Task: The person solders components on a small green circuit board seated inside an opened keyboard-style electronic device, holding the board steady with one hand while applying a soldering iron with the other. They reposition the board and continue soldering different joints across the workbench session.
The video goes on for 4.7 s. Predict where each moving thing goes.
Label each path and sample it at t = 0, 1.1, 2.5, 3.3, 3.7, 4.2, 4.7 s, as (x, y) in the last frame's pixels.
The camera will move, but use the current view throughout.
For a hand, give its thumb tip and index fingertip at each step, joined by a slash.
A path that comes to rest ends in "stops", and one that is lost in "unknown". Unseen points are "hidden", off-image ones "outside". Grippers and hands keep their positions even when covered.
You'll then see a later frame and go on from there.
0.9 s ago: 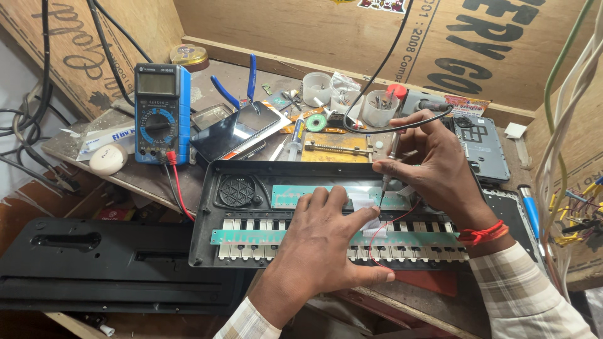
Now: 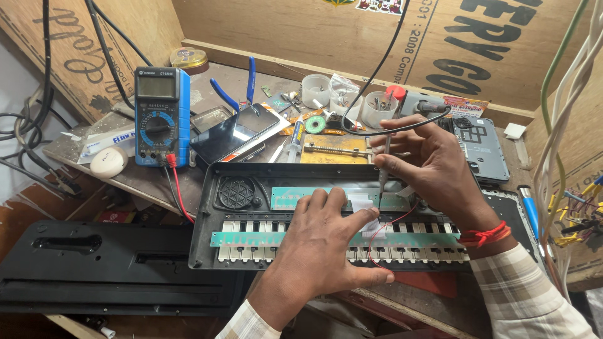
right hand: (379, 163)/(383, 130) (374, 166)/(374, 126) (395, 168)/(381, 125) (402, 164)/(388, 125) (395, 166)/(388, 125) (388, 163)/(378, 126) (392, 169)/(381, 126)

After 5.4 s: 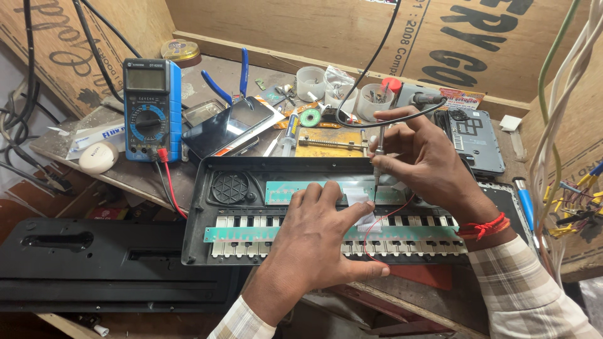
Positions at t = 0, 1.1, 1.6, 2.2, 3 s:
slim tester screwdriver: (378, 164) (407, 135) (424, 150) (430, 147) (435, 163)
small green circuit board: hidden (409, 170) (408, 164) (414, 156) (420, 180)
right hand: (376, 160)/(375, 118) (411, 143)/(396, 121) (409, 169)/(419, 151) (413, 168)/(424, 157) (431, 184)/(432, 170)

